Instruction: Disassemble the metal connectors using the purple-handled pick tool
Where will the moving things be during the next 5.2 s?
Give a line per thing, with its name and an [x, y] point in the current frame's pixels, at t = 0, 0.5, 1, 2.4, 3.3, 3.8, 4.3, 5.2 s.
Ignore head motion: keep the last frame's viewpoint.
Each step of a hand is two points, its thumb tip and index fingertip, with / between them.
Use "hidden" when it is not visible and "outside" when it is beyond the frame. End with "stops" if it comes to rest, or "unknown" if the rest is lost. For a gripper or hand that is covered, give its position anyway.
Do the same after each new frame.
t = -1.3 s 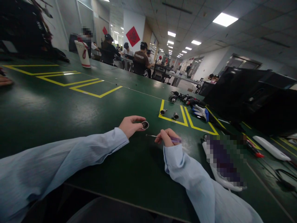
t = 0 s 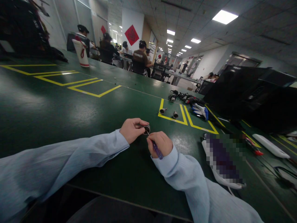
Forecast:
purple-handled pick tool: [155, 147] [155, 149] [155, 148] hidden [154, 139] [157, 137] [167, 136] [166, 136]
metal connector: [147, 129] [146, 130] [146, 128] [116, 93] stops
metal connector: [175, 115] [175, 115] [175, 115] hidden [145, 136] [149, 134] [144, 123] [143, 121]
left hand: [147, 130]/[148, 127] [147, 130]/[149, 126] [147, 130]/[149, 126] [136, 115]/[139, 111] [145, 144]/[150, 136] [144, 139]/[150, 136] [144, 126]/[143, 120] [143, 121]/[143, 115]

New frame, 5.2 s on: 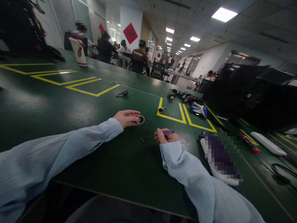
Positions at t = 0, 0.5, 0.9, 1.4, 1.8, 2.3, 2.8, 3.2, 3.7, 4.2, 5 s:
purple-handled pick tool: [163, 134] [163, 133] [166, 132] [163, 137] [169, 129] [166, 130] [166, 137] [163, 143] [168, 133] [162, 143] [156, 147]
metal connector: [140, 120] [140, 120] [141, 121] [141, 121] [141, 122] [141, 122] [141, 122] [141, 123] [143, 123] [145, 126] [144, 127]
left hand: [140, 120]/[140, 114] [141, 120]/[140, 115] [141, 121]/[140, 115] [142, 122]/[141, 116] [142, 123]/[141, 116] [141, 123]/[140, 116] [142, 123]/[141, 117] [142, 123]/[141, 117] [144, 124]/[144, 118] [146, 130]/[147, 122] [146, 129]/[145, 123]
right hand: [157, 129]/[154, 135] [156, 129]/[155, 136] [157, 129]/[158, 138] [152, 132]/[148, 143] [156, 128]/[151, 135] [156, 130]/[153, 140] [156, 146]/[157, 146] [155, 151]/[155, 153] [156, 133]/[158, 135] [151, 134]/[150, 134] [149, 136]/[146, 138]

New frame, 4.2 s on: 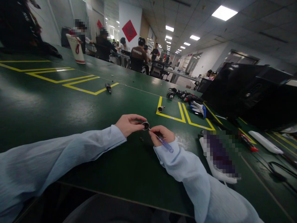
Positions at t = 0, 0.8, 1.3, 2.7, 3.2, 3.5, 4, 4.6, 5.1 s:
purple-handled pick tool: [162, 142] [156, 146] [156, 146] [163, 140] [161, 138] [162, 135] [164, 137] [161, 139] [162, 136]
metal connector: [145, 125] [144, 126] [145, 126] [142, 125] [140, 122] [140, 122] [141, 123] stops
left hand: [146, 128]/[146, 121] [146, 128]/[145, 122] [145, 128]/[147, 123] [143, 126]/[142, 121] [141, 122]/[141, 118] [141, 123]/[141, 118] [142, 123]/[143, 118] stops
right hand: [151, 133]/[150, 133] [149, 135]/[146, 136] [148, 134]/[146, 136] [148, 133]/[149, 136] [147, 138]/[149, 139] [149, 137]/[151, 137] [149, 134]/[150, 135] [147, 136]/[147, 138] [150, 139]/[149, 140]

